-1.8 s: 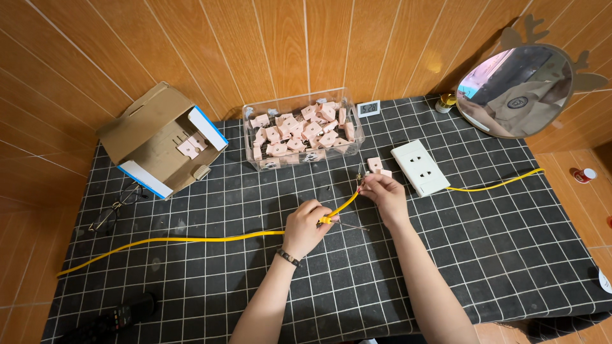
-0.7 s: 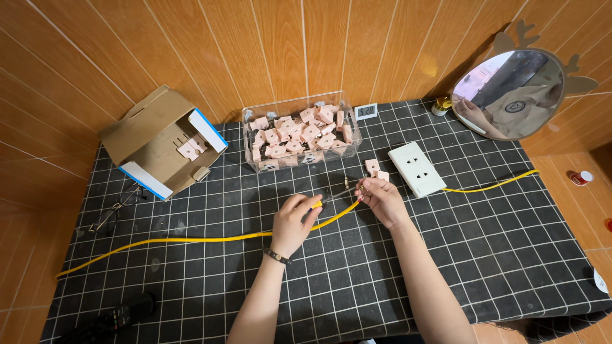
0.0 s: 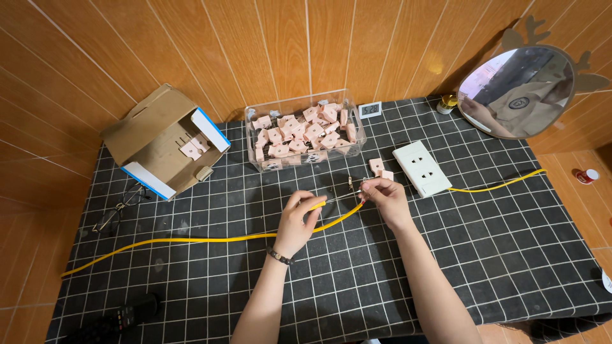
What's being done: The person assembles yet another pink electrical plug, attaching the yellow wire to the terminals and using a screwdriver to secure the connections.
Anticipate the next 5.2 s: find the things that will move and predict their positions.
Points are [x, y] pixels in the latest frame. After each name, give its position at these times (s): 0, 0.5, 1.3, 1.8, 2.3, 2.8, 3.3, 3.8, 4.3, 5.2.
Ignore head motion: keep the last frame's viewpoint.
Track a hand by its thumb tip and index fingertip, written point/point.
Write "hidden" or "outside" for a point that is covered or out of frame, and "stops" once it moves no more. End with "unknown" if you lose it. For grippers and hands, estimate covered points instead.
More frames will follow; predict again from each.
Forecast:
yellow-handled screwdriver: [323, 203] [323, 202] [295, 190] [290, 197] stops
pink plug housing half: [387, 176] [387, 176] [387, 176] [387, 176] [387, 176] [387, 176] [387, 176] [387, 176] [387, 180] [341, 211]
metal plug prong: [362, 188] [363, 187] [359, 187] [364, 184] [371, 183] [388, 174] [338, 207] hidden hidden [328, 203]
left hand: [318, 206]/[326, 197] [320, 205]/[322, 195] [294, 192]/[293, 188] [337, 218]/[338, 210] [335, 215]/[343, 208] [339, 221]/[343, 216] [330, 212]/[339, 205] [334, 212]/[336, 212] [331, 211]/[332, 214] [320, 206]/[320, 204]
right hand: [363, 185]/[361, 183] [362, 184]/[361, 182] [358, 185]/[357, 182] [367, 179]/[363, 179] [375, 176]/[369, 179] [395, 172]/[391, 174] [334, 214]/[335, 214] [338, 204]/[341, 223] [375, 184]/[389, 171] [335, 215]/[329, 208]

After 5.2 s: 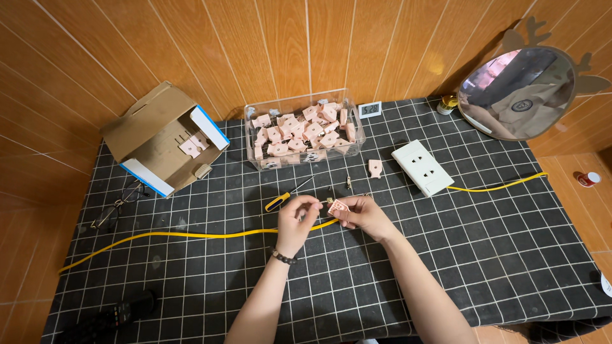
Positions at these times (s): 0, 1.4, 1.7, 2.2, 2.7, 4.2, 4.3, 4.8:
pink plug housing half: [338, 209] [332, 213] [333, 214] [334, 212] [334, 213] [333, 214] [334, 215] [347, 198]
metal plug prong: [326, 202] hidden [330, 210] [329, 209] [330, 210] [330, 210] [334, 207] [353, 189]
left hand: [317, 205]/[318, 202] [325, 207]/[329, 208] [324, 207]/[328, 208] [323, 207]/[327, 208] [324, 208]/[329, 208] [324, 207]/[326, 206] [324, 207]/[327, 206] [293, 198]/[298, 192]
right hand: [332, 214]/[326, 207] [328, 217]/[322, 212] [327, 217]/[322, 210] [327, 218]/[322, 207] [327, 219]/[323, 205] [328, 219]/[320, 211] [329, 221]/[320, 211] [344, 200]/[340, 191]

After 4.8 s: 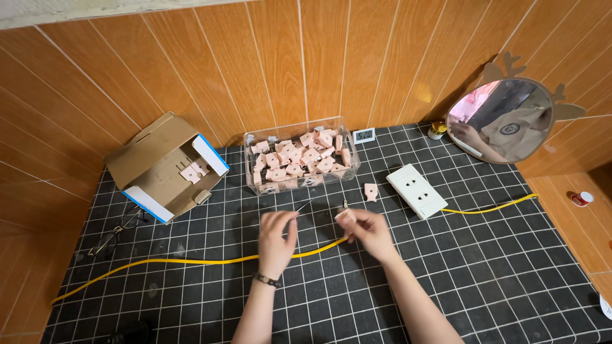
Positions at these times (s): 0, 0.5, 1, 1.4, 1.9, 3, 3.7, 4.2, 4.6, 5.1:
yellow-handled screwdriver: [291, 213] [298, 210] [321, 223] [323, 223] [323, 224] [321, 225] [321, 225] [318, 222] [320, 225] [322, 228]
pink plug housing half: [345, 220] [369, 202] [366, 204] [364, 204] [362, 205] [360, 206] stops
metal plug prong: [351, 211] [368, 195] [361, 198] [359, 199] [357, 200] stops
left hand: [292, 220]/[297, 214] [288, 218]/[292, 207] [317, 228]/[317, 221] [317, 229]/[318, 222] [318, 229]/[318, 223] [317, 225]/[317, 225] [316, 226]/[316, 220] [314, 225]/[318, 222] [317, 227]/[321, 223] [314, 228]/[313, 214]
right hand: [343, 221]/[339, 212] [365, 201]/[367, 193] [360, 205]/[362, 196] [358, 207]/[359, 198] [358, 207]/[359, 197] [355, 209]/[355, 200] stops

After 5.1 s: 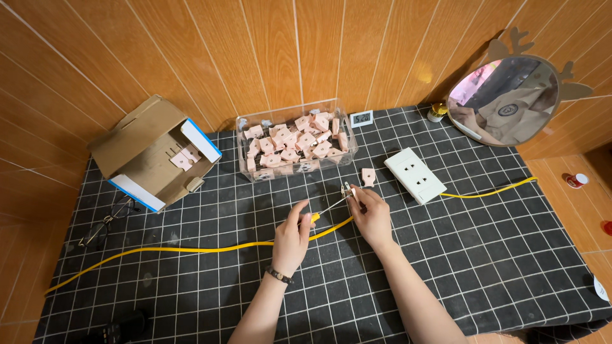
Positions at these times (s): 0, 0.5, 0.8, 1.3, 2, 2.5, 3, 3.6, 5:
yellow-handled screwdriver: [317, 216] [315, 214] [314, 213] [298, 206] [293, 203] [291, 217] [296, 220] stops
left hand: [308, 216]/[308, 202] [311, 215]/[314, 205] [311, 214]/[311, 207] [293, 206]/[295, 203] [297, 205]/[289, 198] [297, 207]/[296, 207] [301, 209]/[301, 210] stops
right hand: [350, 198]/[351, 185] [349, 199]/[350, 186] [347, 197]/[350, 188] [355, 192]/[345, 186] [357, 181]/[352, 180] [360, 186]/[350, 185] [357, 184]/[347, 183] [355, 186]/[344, 185] [362, 188]/[352, 193]

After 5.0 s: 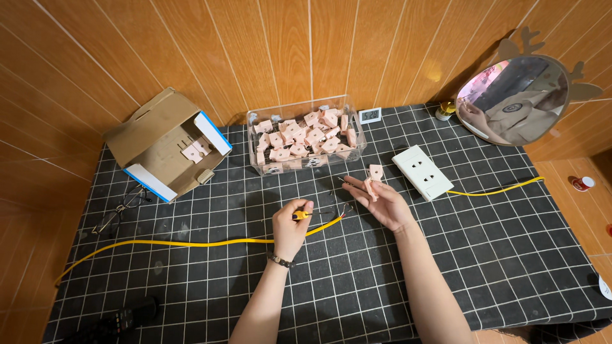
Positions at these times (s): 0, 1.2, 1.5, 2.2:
pink plug housing half: [370, 188] [340, 210] [336, 213] [336, 213]
left hand: [311, 203]/[311, 204] [315, 205]/[319, 203] [320, 208]/[325, 207] [323, 207]/[328, 207]
right hand: [371, 183]/[361, 188] [341, 202]/[334, 211] [336, 207]/[329, 217] [333, 214]/[327, 217]

